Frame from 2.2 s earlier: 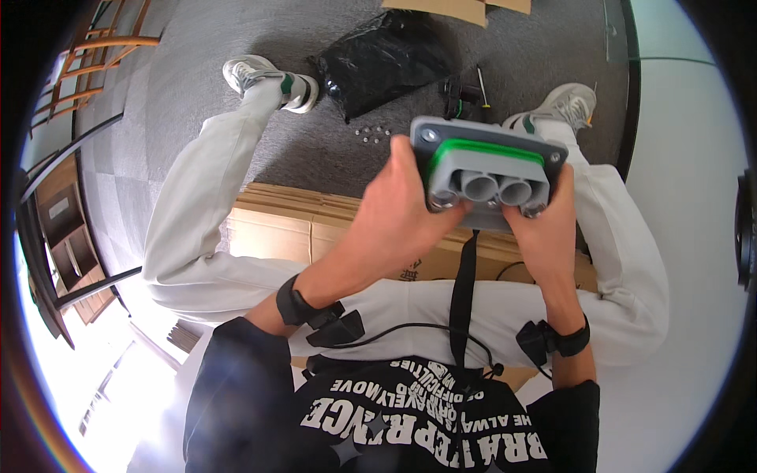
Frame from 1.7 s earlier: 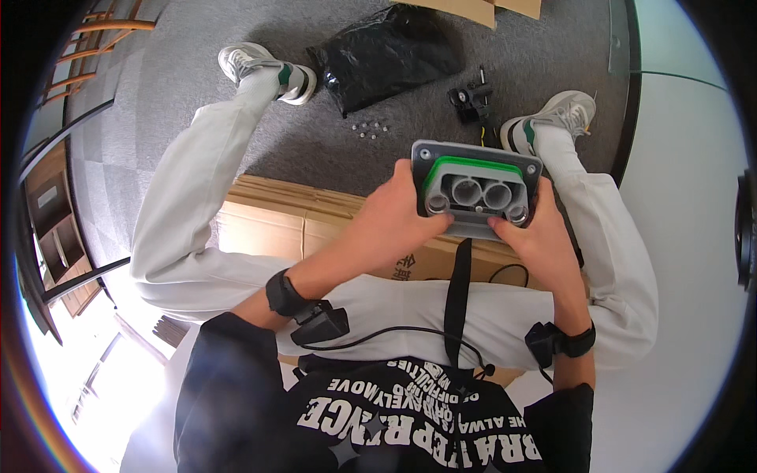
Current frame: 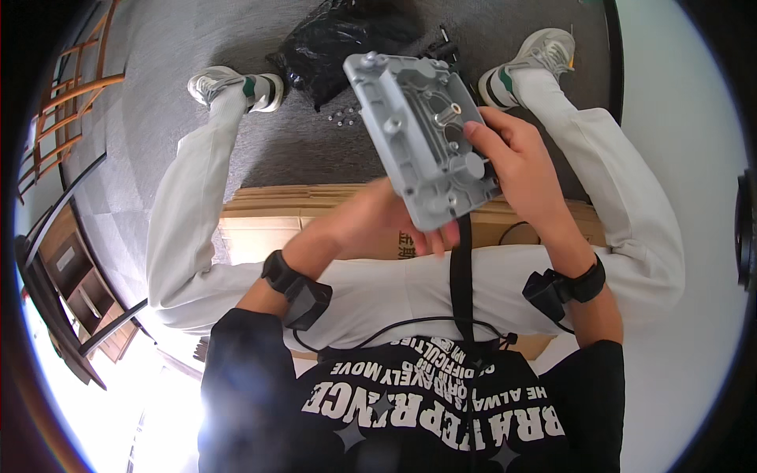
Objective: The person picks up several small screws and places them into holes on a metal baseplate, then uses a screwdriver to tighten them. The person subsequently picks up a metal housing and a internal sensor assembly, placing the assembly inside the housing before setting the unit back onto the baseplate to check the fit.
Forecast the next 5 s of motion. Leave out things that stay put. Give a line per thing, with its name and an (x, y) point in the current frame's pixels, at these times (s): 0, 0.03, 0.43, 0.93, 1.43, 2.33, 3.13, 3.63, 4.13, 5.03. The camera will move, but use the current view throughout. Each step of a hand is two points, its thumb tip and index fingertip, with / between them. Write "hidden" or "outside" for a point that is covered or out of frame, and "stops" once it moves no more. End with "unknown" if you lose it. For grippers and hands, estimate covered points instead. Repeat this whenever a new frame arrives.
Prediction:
grey housing with green gasket: (423, 137) (428, 134) (411, 160) (417, 154) (424, 137) (412, 137) stops
black sensor assembly: (441, 52) (441, 52) (441, 52) (441, 52) (441, 66) (399, 72) (351, 173) (376, 166) (459, 166) (407, 139)
left hand: (415, 162)/(460, 197) (414, 157)/(453, 187) (367, 118)/(384, 98) (405, 147)/(395, 130) (412, 132)/(395, 122) (366, 82)/(382, 70) (316, 166)/(380, 130) (385, 159)/(434, 163) (355, 137)/(373, 126) (376, 147)/(389, 145)
right hand: (466, 130)/(461, 126) (469, 129)/(464, 131) (459, 151)/(455, 121) (463, 147)/(457, 128) (454, 92)/(468, 68) (449, 80)/(439, 74) (404, 270)/(396, 195) (430, 185)/(421, 121) (489, 157)/(488, 139) (442, 140)/(433, 122)

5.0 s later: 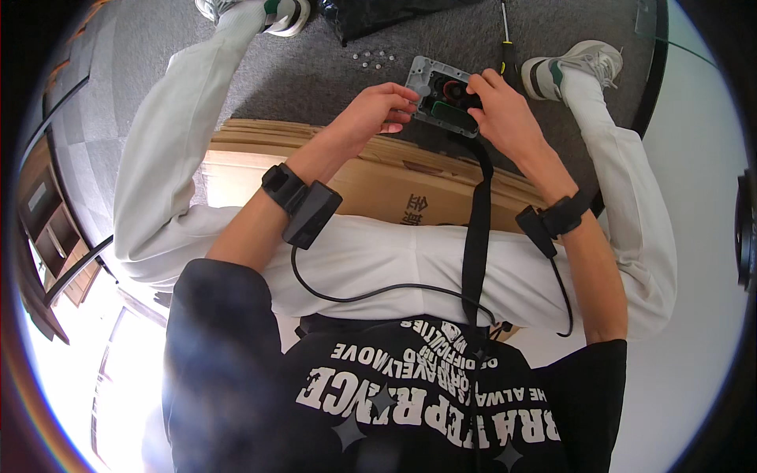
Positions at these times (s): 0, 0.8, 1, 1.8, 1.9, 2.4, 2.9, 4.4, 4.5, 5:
left hand: (403, 98)/(416, 99) (411, 108)/(418, 105) (415, 112)/(422, 105) (415, 114)/(420, 114) (414, 115)/(420, 115) (414, 118)/(419, 118) (414, 113)/(415, 117) (431, 95)/(416, 70) (437, 95)/(425, 73) (426, 104)/(420, 88)
right hand: (475, 109)/(472, 89) (473, 109)/(473, 89) (473, 111)/(474, 90) (469, 107)/(471, 88) (468, 107)/(470, 89) (466, 110)/(464, 88) (463, 109)/(462, 89) (494, 94)/(475, 74) (483, 91)/(471, 82) (468, 113)/(463, 108)

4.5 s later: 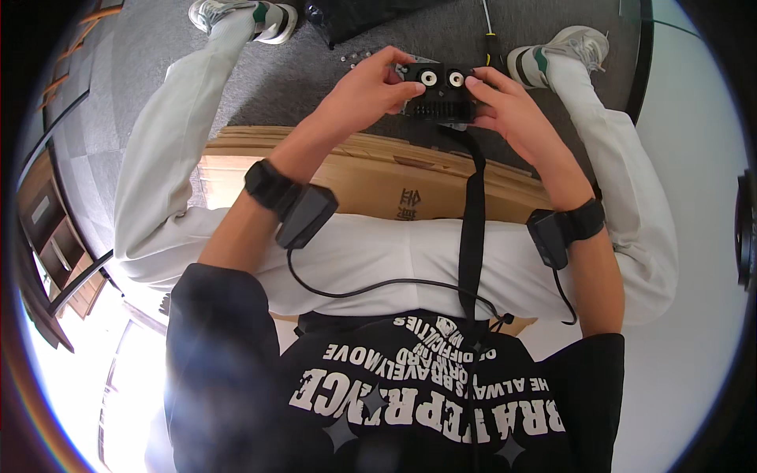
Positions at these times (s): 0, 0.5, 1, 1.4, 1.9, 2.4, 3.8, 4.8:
grey housing with green gasket: (440, 92) (440, 92) (440, 92) (440, 92) (434, 93) (431, 96) (438, 114) (442, 117)
black sensor assembly: (440, 92) (435, 106) (440, 99) (435, 99) (433, 96) (433, 98) (433, 139) (438, 86)
left hand: (423, 90)/(411, 70) (415, 101)/(409, 87) (419, 83)/(417, 77) (412, 79)/(412, 72) (410, 84)/(394, 64) (403, 97)/(384, 66) (387, 125)/(366, 73) (320, 146)/(320, 140)
right hand: (468, 82)/(457, 75) (458, 107)/(454, 104) (461, 94)/(459, 99) (462, 94)/(460, 94) (460, 98)/(466, 86) (453, 102)/(472, 85) (476, 140)/(488, 107) (504, 163)/(526, 158)

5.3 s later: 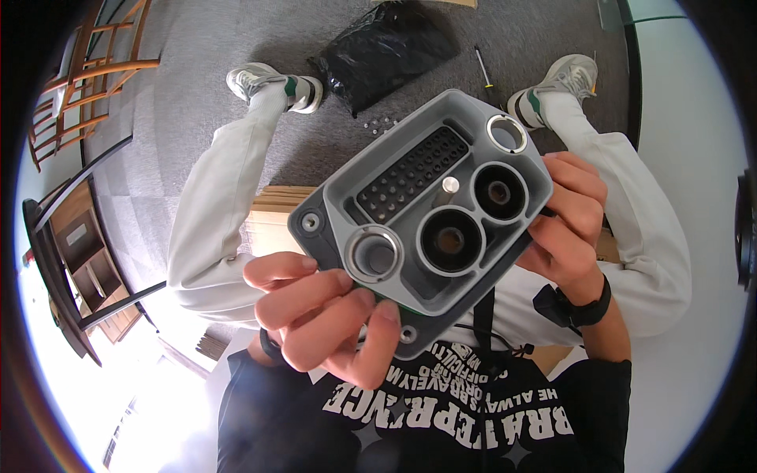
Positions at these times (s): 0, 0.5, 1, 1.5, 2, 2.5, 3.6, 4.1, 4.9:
grey housing with green gasket: (421, 222) (428, 209) (459, 153) (450, 135) (448, 130) (445, 128) (442, 122) stops
black sensor assembly: (444, 199) (448, 173) (458, 159) (449, 139) (449, 129) (446, 127) stops
small silver screw: hidden hidden hidden hidden hidden hidden (433, 147) (433, 129) (430, 127)
left hand: (382, 284)/(400, 313) (399, 264)/(411, 281) (439, 144)/(418, 129) (427, 127)/(406, 111) (359, 135)/(350, 128) (370, 130)/(363, 126) (429, 143)/(437, 150) (402, 129)/(412, 131) (399, 124)/(412, 124)
right hand: (504, 206)/(528, 216) (507, 191)/(526, 187) (481, 157)/(480, 132) (471, 134)/(469, 109) (482, 132)/(486, 106) (479, 139)/(482, 110) (437, 147)/(435, 144) (439, 130)/(438, 125) (440, 133)/(433, 128)

